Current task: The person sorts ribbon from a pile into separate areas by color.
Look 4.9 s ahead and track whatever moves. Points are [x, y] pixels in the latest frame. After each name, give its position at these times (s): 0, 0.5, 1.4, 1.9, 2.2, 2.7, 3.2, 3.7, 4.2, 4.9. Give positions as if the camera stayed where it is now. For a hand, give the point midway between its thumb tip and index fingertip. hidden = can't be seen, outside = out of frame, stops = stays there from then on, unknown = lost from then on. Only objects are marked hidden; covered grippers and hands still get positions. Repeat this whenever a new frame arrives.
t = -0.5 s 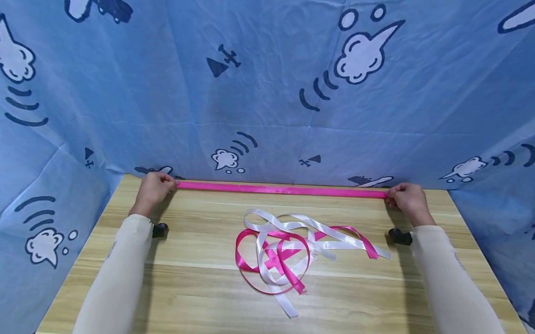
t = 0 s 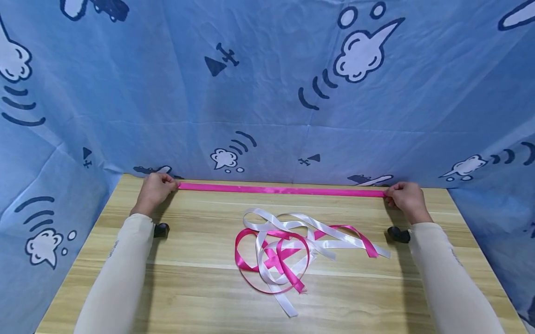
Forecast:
pink satin ribbon: [288, 235] [288, 235] [288, 235] [288, 235] [288, 235] [288, 235] [288, 235] [288, 235] [288, 235] [290, 249]
left hand: [186, 186] [186, 185] [184, 184] [186, 180] [183, 186] [211, 202] [250, 213] [284, 224] [299, 235] [298, 247]
right hand: [395, 193] [395, 193] [408, 192] [418, 192] [412, 195] [386, 211] [351, 224] [324, 234] [308, 239] [305, 250]

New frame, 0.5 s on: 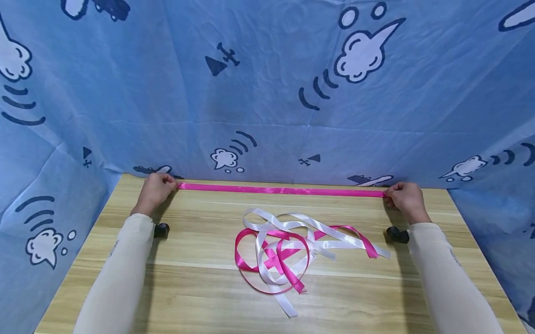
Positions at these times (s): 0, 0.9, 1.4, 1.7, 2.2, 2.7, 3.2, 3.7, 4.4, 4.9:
pink satin ribbon: [288, 235] [288, 235] [288, 235] [288, 235] [288, 235] [288, 235] [288, 235] [288, 235] [290, 249] [289, 249]
left hand: [186, 185] [184, 184] [186, 180] [183, 186] [211, 202] [250, 213] [284, 225] [299, 235] [298, 247] [297, 247]
right hand: [395, 193] [408, 193] [418, 192] [412, 195] [386, 211] [351, 224] [324, 234] [308, 239] [305, 251] [302, 251]

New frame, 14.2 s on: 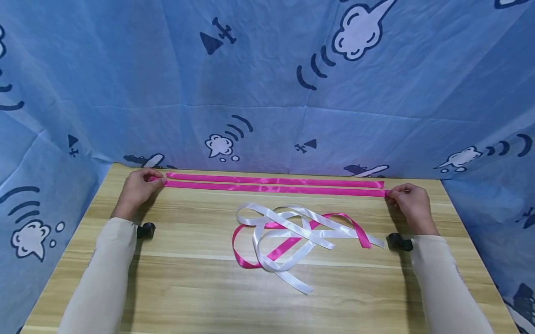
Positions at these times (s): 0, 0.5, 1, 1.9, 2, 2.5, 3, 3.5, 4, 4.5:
white satin ribbon: [288, 207] [288, 207] [288, 207] [288, 207] [288, 207] [288, 207] [288, 207] [287, 207] [287, 215] [287, 223]
left hand: [174, 179] [170, 174] [188, 173] [259, 187] [264, 187] [283, 197] [288, 202] [287, 208] [284, 213] [279, 223]
right hand: [399, 191] [412, 187] [402, 183] [343, 193] [337, 194] [313, 198] [305, 204] [304, 209] [305, 216] [310, 222]

